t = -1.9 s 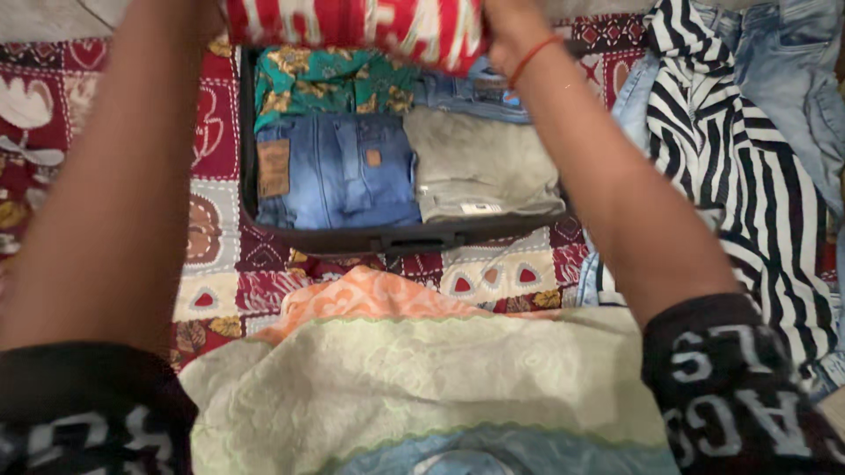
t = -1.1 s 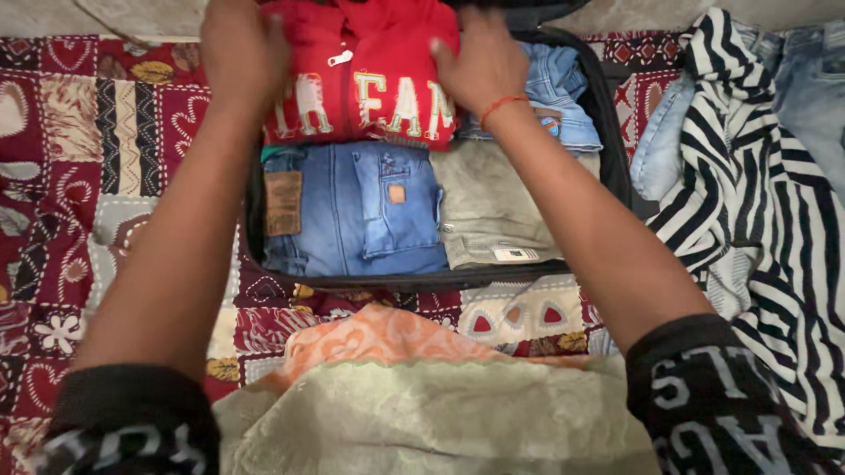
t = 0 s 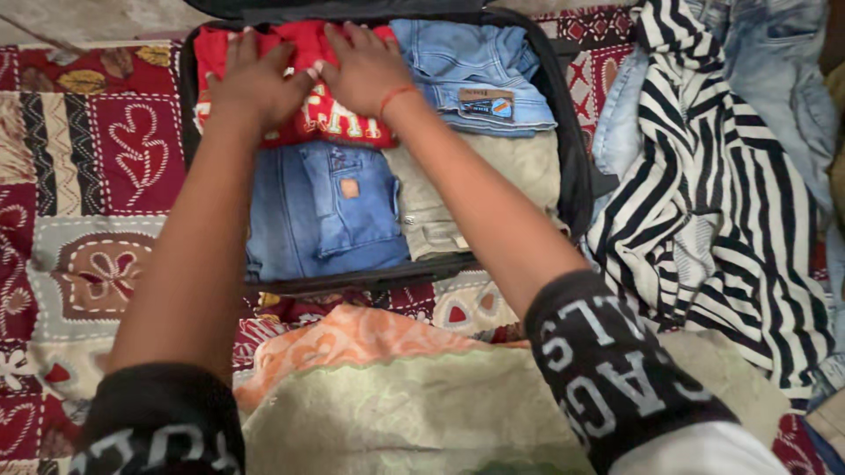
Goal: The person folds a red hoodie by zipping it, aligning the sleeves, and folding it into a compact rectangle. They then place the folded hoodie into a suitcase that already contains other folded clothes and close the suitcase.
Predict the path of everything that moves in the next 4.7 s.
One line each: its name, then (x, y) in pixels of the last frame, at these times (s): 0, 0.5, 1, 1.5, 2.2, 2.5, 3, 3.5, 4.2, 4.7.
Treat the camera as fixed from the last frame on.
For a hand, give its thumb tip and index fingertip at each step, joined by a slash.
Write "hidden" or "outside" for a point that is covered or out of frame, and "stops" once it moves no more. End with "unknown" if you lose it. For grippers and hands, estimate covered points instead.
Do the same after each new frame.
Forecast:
red zip hoodie with white lettering: (309, 87) (296, 73) (304, 77) (302, 70) (309, 72) (303, 78) (298, 56) (302, 52) (299, 67) (297, 70)
left hand: (316, 76)/(289, 42) (269, 55)/(280, 36) (286, 69)/(282, 37) (282, 68)/(270, 40) (295, 102)/(268, 62) (308, 106)/(278, 64) (298, 58)/(284, 33) (308, 47)/(304, 26) (311, 92)/(284, 44) (336, 59)/(322, 19)
right hand: (319, 66)/(330, 22) (318, 86)/(326, 36) (290, 102)/(300, 49) (309, 92)/(309, 45) (321, 107)/(324, 64) (323, 103)/(321, 58) (323, 76)/(327, 30) (322, 70)/(327, 29) (360, 76)/(366, 30) (343, 59)/(364, 41)

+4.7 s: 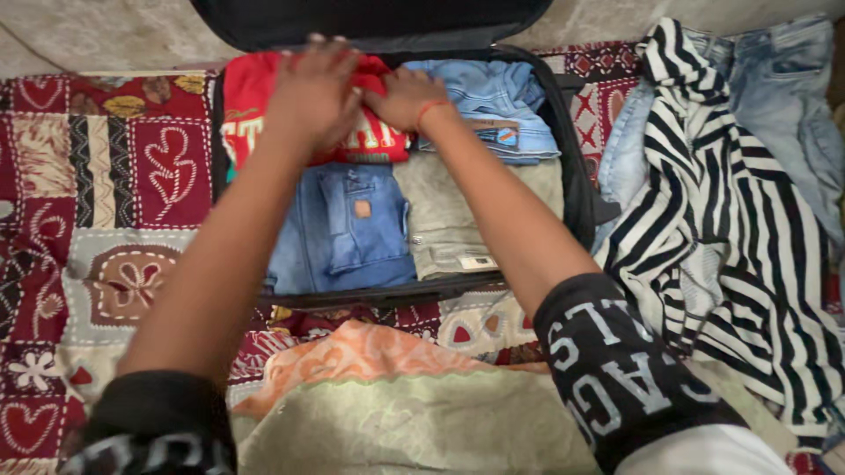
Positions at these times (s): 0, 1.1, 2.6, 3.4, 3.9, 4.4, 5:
left hand: (354, 96)/(343, 60) (471, 112)/(452, 80) (418, 225)/(409, 176) (332, 234)/(314, 187) (303, 167)/(283, 113) (324, 149)/(299, 95) (349, 112)/(311, 79)
right hand: (360, 96)/(382, 79) (472, 116)/(493, 76) (447, 239)/(449, 193) (355, 243)/(350, 200) (356, 187)/(363, 115) (355, 182)/(359, 123) (351, 167)/(355, 117)

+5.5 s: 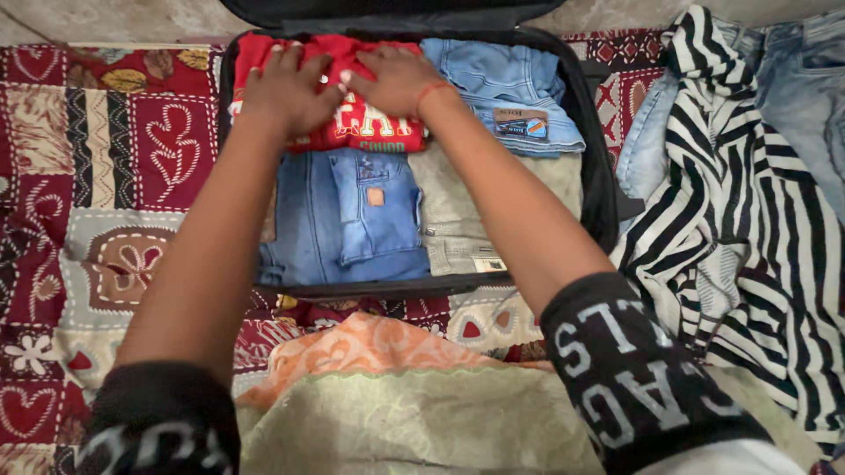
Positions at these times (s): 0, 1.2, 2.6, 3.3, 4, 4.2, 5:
brown suitcase with orange corners: (415, 156) (402, 147) (445, 209) (444, 207) (464, 252) (451, 238) (464, 233)
left hand: (342, 86)/(324, 49) (348, 104)/(340, 76) (211, 207)/(225, 210) (245, 230)/(209, 211) (416, 262)/(437, 226) (407, 270)/(427, 233) (398, 305)/(402, 274)
right hand: (347, 79)/(361, 53) (589, 6)/(586, 1) (631, 169)/(621, 150) (597, 196)/(605, 177) (471, 161)/(433, 134) (454, 147)/(417, 125) (422, 274)/(394, 268)

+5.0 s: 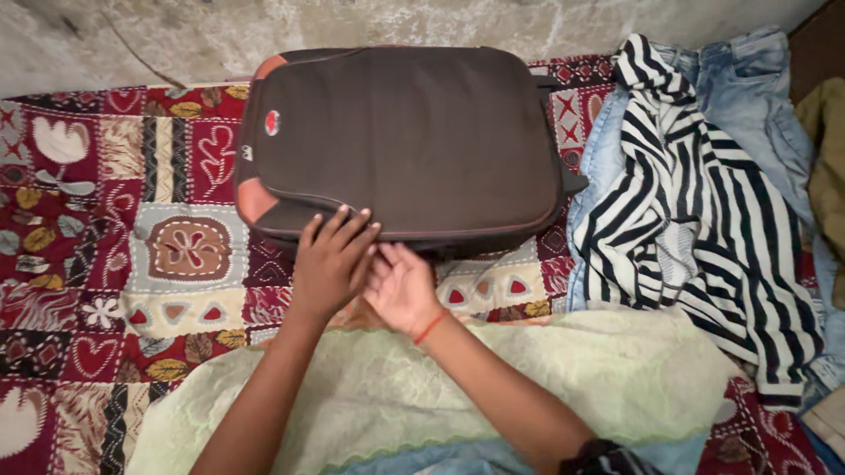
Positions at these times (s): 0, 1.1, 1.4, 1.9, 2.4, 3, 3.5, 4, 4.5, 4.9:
brown suitcase with orange corners: (399, 148) (380, 164) (380, 158) (383, 160) (385, 162) (387, 164) (389, 166) (381, 163) (376, 157) (380, 153)
left hand: (371, 248)/(374, 222) (406, 258)/(421, 213) (406, 255)/(420, 212) (407, 258)/(420, 211) (407, 259)/(420, 211) (407, 261)/(419, 214) (406, 264)/(420, 216) (404, 264)/(419, 217) (407, 258)/(421, 213) (411, 252)/(422, 208)
right hand: (398, 240)/(375, 235) (471, 59)/(471, 61) (470, 53)/(462, 57) (481, 51)/(481, 53) (477, 53)/(480, 52) (500, 41)/(496, 42) (504, 65)/(502, 58) (524, 60)/(518, 55) (560, 103)/(553, 97) (561, 126)/(555, 119)

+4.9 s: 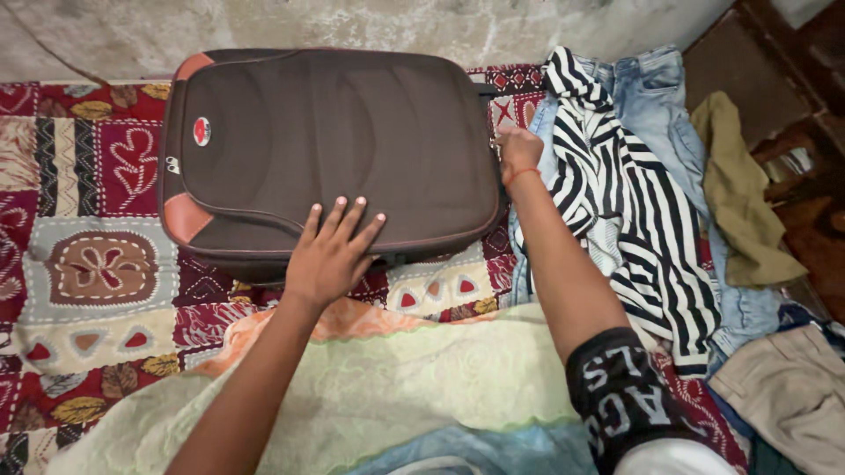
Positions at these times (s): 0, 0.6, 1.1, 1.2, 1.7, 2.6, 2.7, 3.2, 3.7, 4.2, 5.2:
brown suitcase with orange corners: (333, 158) (327, 152) (335, 151) (337, 152) (334, 152) (334, 154) (332, 157) (340, 156) (341, 156) (341, 156) (350, 175)
left hand: (371, 258)/(381, 214) (368, 250)/(377, 208) (372, 251)/(378, 209) (372, 251)/(379, 209) (376, 242)/(372, 217) (387, 243)/(378, 232) (386, 247)/(379, 236) (373, 260)/(378, 250) (290, 217)/(285, 194) (303, 72)/(298, 53) (223, 69)/(228, 69)
right hand: (506, 132)/(500, 126) (515, 178)/(511, 171) (511, 210)/(515, 206) (508, 212)/(517, 207) (503, 213)/(499, 211) (494, 240)/(498, 248) (486, 246)/(492, 252) (401, 265)/(411, 271) (367, 213)/(383, 216) (339, 180)/(362, 182) (339, 185)/(362, 187)

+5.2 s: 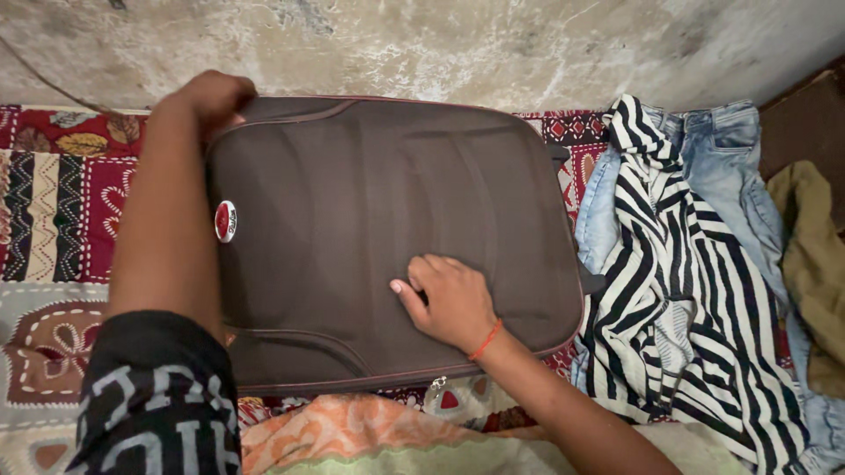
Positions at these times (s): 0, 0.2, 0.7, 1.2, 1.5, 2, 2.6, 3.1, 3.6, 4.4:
brown suitcase with orange corners: (393, 243) (393, 245) (396, 241) (386, 238) (390, 231) stops
left hand: (244, 103)/(250, 100) (246, 96)/(258, 96) (251, 89)/(253, 90) (193, 103)/(199, 100) (169, 155)/(170, 149) (147, 249)/(149, 244) (153, 311)/(147, 300) (168, 298)/(170, 273) (147, 305)/(160, 290) (167, 376)/(176, 355)
right hand: (393, 285)/(421, 287) (395, 287)/(423, 289) (396, 286)/(422, 290) (400, 285)/(428, 292) (399, 279)/(426, 285) (393, 266)/(418, 269) (392, 260)/(411, 259) stops

